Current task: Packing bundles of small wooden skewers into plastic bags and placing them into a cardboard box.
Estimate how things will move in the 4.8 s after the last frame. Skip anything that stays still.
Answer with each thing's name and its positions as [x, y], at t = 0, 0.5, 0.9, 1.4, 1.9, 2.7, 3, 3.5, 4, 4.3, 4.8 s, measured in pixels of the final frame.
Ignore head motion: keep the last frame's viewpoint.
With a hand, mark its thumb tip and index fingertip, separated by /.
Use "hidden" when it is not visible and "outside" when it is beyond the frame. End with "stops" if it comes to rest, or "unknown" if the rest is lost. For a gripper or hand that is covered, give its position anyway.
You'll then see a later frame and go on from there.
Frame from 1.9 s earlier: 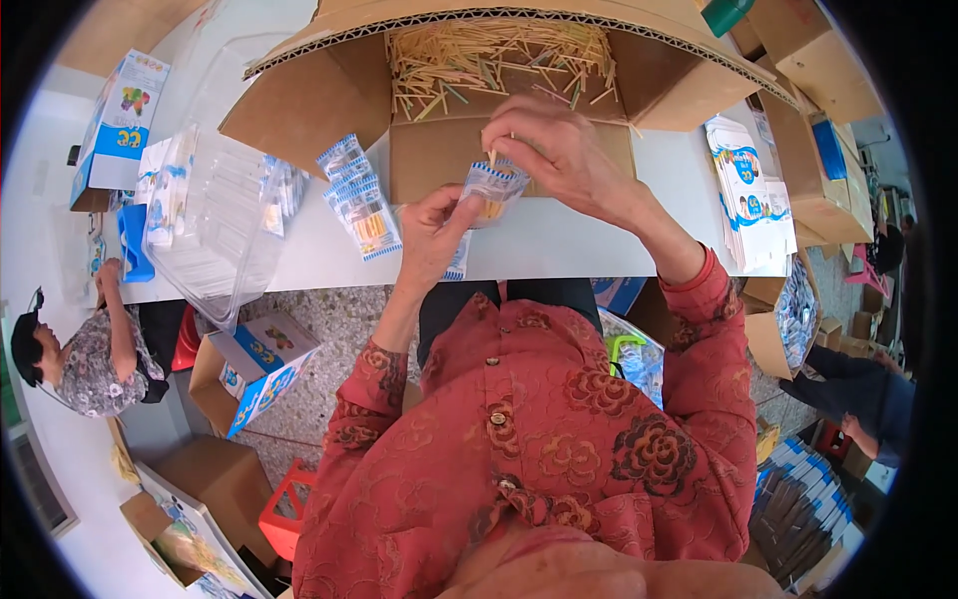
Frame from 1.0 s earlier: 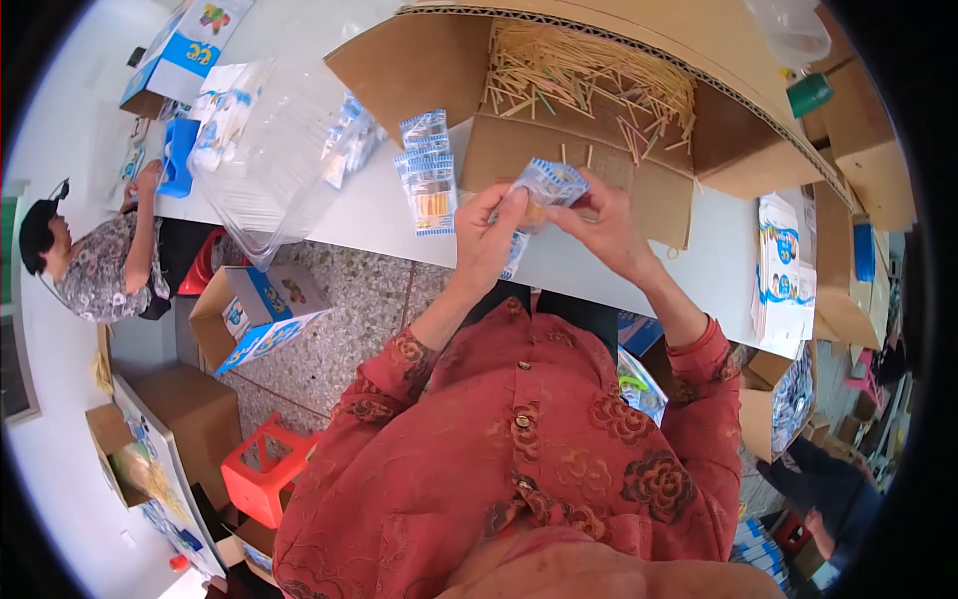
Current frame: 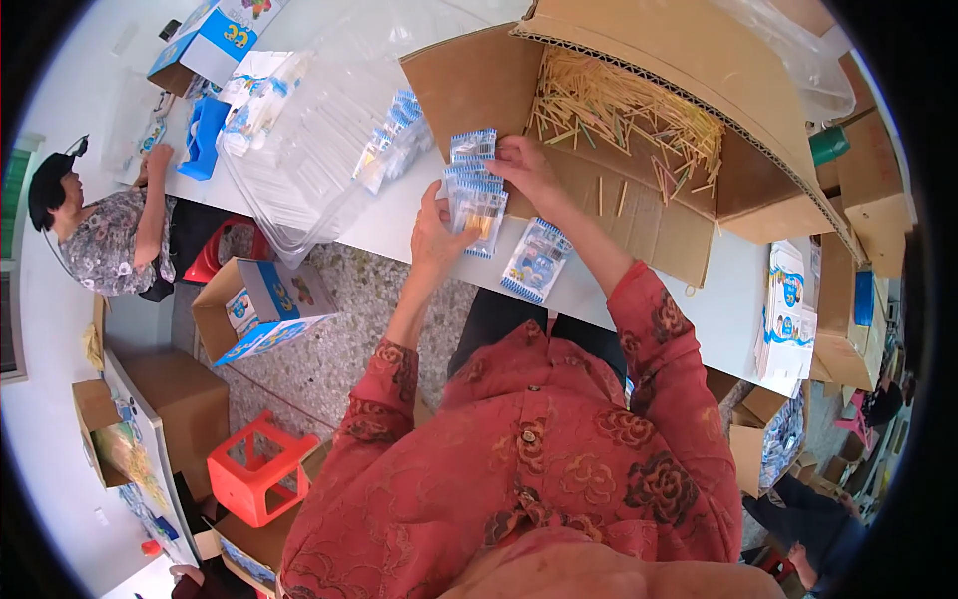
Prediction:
stack of filled blue-edged bags: [474, 177] [474, 201] [469, 223] [467, 228] [471, 227] [362, 161] [372, 158] [380, 144] [375, 157] [379, 167] [360, 170]
left hand: [473, 233]/[435, 185] [472, 243]/[443, 205] [477, 244]/[446, 200] [468, 248]/[438, 198] [475, 248]/[454, 214] [357, 191]/[366, 159] [368, 187]/[379, 151] [384, 169]/[386, 137] [369, 122]/[380, 109] [377, 105]/[402, 113] [349, 155]/[360, 112]
right hand: [488, 160]/[494, 147] [488, 199]/[480, 182] [482, 251]/[475, 205] [480, 250]/[471, 206] [479, 248]/[474, 209] [576, 266]/[569, 254] [568, 268]/[562, 256] [569, 271]/[564, 260] [580, 273]/[573, 262] stops

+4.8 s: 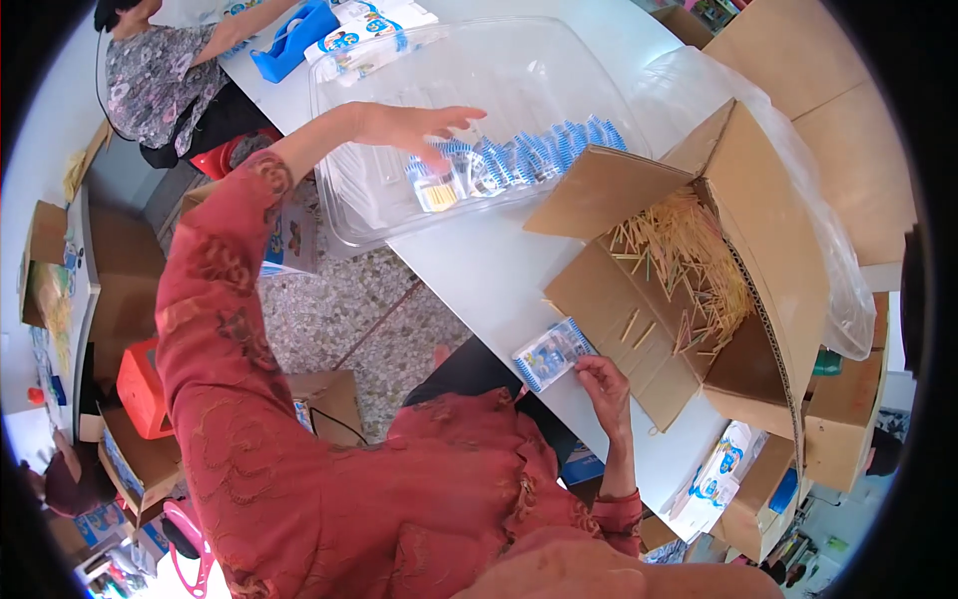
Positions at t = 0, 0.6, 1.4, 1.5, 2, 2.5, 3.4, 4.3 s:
stack of filled blue-edged bags: [446, 178] [437, 179] [443, 193] [448, 194] [452, 181] [465, 180] [464, 171] [462, 180]
left hand: [451, 161]/[476, 122] [413, 184]/[442, 156] [461, 181]/[490, 187] [464, 182]/[489, 188] [472, 152]/[474, 125] [482, 125]/[487, 142] [439, 193]/[455, 161] [441, 187]/[454, 137]

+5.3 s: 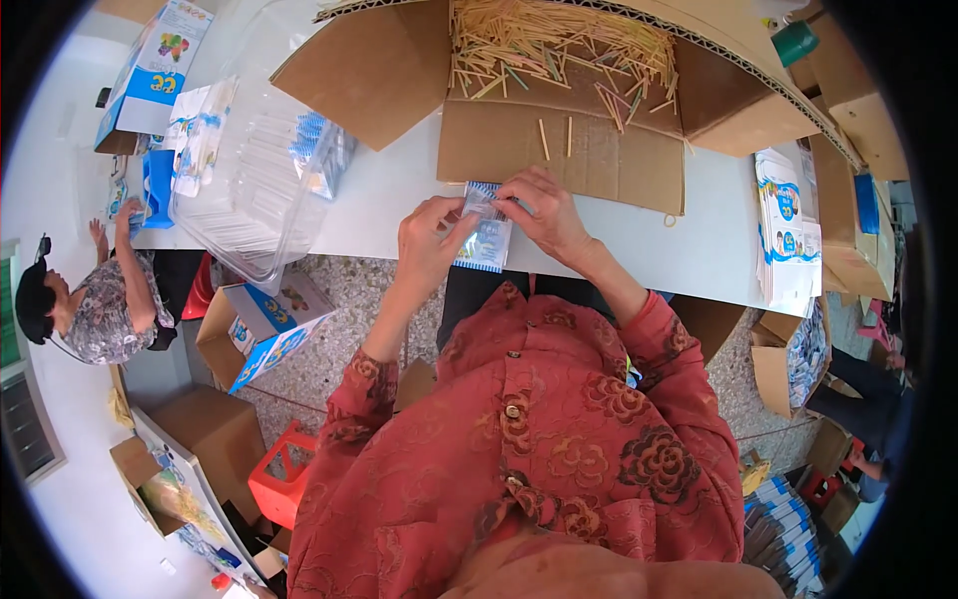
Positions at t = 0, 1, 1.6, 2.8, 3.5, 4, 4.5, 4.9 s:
clear blue-edged plastic bag: [484, 226] [500, 222] [508, 222] [522, 223] [501, 218] [504, 224] [503, 224] [490, 223]
left hand: [471, 219]/[460, 201] [496, 230]/[490, 231] [501, 235]/[494, 236] [517, 237]/[506, 236] [502, 221]/[495, 222] stops
right hand: [500, 204]/[504, 196] [510, 220]/[508, 209] [524, 219]/[523, 195] [531, 219]/[533, 209] [561, 60]/[560, 43] [569, 57]/[564, 48] [593, 72]/[585, 60] [651, 112]/[639, 93]

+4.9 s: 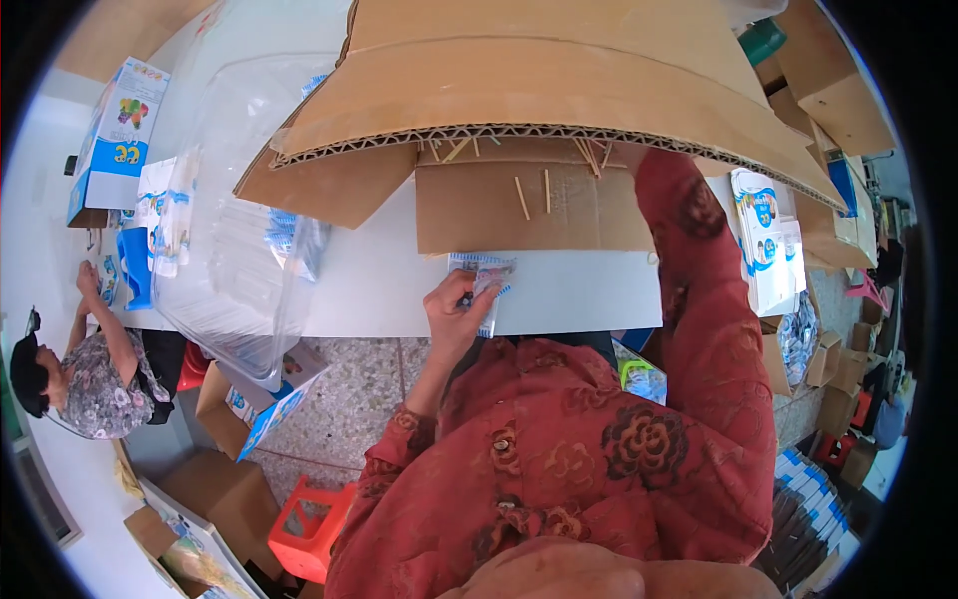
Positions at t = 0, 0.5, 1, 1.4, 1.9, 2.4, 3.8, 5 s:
clear blue-edged plastic bag: [489, 285] [496, 269] [522, 248] [526, 245] [523, 243] [545, 216] [529, 203] [509, 223]
bundle of small wooden skewers: hidden [574, 132] [601, 228] [595, 269] [582, 214] [571, 199] [532, 189] [513, 230]
left hand: [503, 288]/[496, 286] [495, 276]/[487, 276] [523, 261]/[510, 261] [528, 258]/[520, 257] [534, 249]/[524, 247] [542, 229]/[538, 219] [521, 213]/[525, 212] [518, 237]/[514, 217]
right hand: [644, 153]/[630, 131] [564, 131]/[562, 125] [582, 236]/[583, 216] [581, 273]/[576, 262] [567, 234]/[567, 220] [579, 172]/[560, 186] [591, 217]/[586, 165] [620, 233]/[617, 220]

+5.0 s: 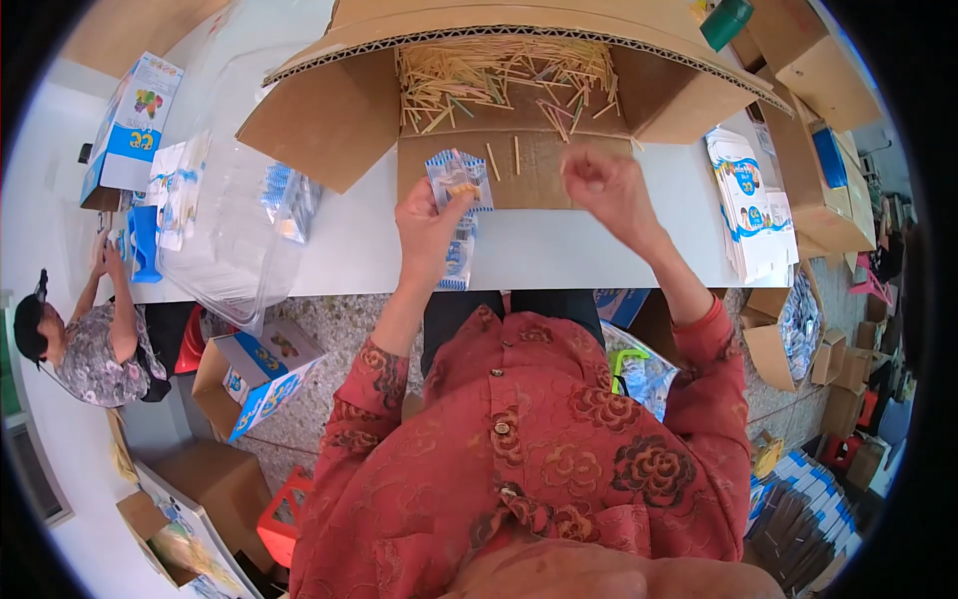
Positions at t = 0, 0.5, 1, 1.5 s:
clear blue-edged plastic bag: [460, 183] [481, 198] [479, 202] [475, 194]
bundle of small wooden skewers: [464, 189] [480, 204] stops
left hand: [469, 195]/[464, 177] [482, 209]/[479, 192] stops
right hand: [568, 182]/[563, 170] [499, 154]/[492, 144] [492, 167]/[489, 160] [495, 163]/[480, 128]

